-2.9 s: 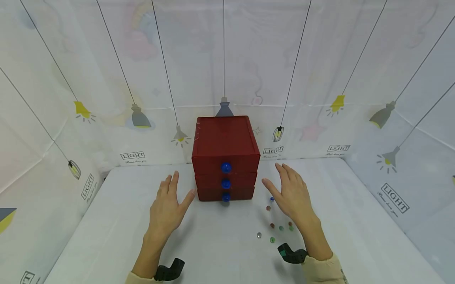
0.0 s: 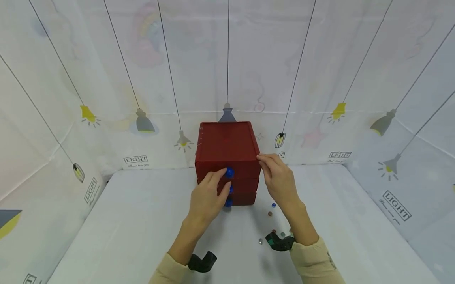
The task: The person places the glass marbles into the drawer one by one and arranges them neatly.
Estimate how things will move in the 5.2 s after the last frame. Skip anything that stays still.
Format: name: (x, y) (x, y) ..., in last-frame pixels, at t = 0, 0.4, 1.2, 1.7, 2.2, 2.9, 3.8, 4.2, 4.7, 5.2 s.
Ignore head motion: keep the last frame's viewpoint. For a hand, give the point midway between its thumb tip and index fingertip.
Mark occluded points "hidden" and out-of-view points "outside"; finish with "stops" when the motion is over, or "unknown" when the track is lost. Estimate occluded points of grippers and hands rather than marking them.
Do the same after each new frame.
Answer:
red drawer with blue knob: (228, 169) (228, 169) (228, 168) (229, 169) (228, 170) (230, 173) (230, 176) (230, 178) stops
left hand: (234, 176) (236, 175) (238, 172) (238, 172) (238, 175) (238, 181) (239, 186) (240, 189) (240, 193) (240, 193)

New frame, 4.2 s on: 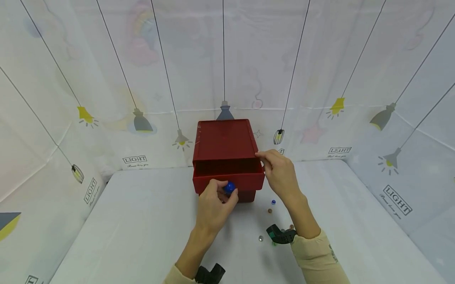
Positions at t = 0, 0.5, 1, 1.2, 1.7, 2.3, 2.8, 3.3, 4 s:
left hand: (238, 187) (238, 191) (239, 191) (238, 191) (234, 189) (214, 171) (195, 158) (203, 155) (200, 159)

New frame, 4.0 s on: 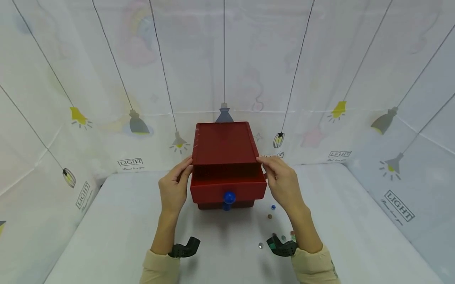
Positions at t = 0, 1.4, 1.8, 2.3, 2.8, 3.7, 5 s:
right hand: (265, 162) (267, 166) (268, 165) (290, 165) (290, 172) (281, 189) (278, 204)

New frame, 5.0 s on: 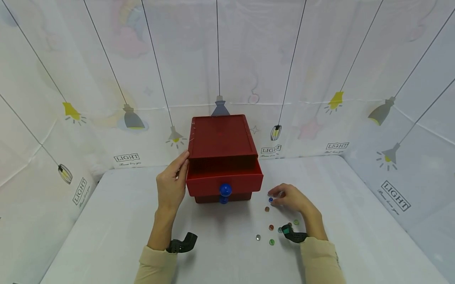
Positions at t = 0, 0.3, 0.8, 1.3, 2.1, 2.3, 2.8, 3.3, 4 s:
blue glass marble: (271, 200) (271, 200) (270, 199) (271, 198) (279, 184) (279, 181) stops
right hand: (275, 197) (275, 198) (275, 198) (276, 196) (283, 185) (283, 182) stops

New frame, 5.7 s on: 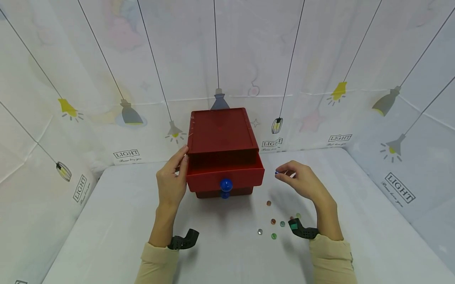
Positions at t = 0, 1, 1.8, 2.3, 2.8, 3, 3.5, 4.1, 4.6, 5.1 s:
blue glass marble: hidden (278, 168) (274, 160) (269, 159) (264, 160) (264, 158) (256, 159) (246, 157) (245, 158) hidden

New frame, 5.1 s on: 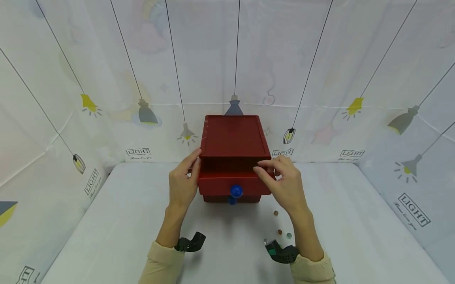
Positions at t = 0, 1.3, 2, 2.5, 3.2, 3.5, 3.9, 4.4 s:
right hand: (262, 167) (277, 164) (290, 160) (289, 163) (287, 166) (285, 168) (283, 169) (281, 171)

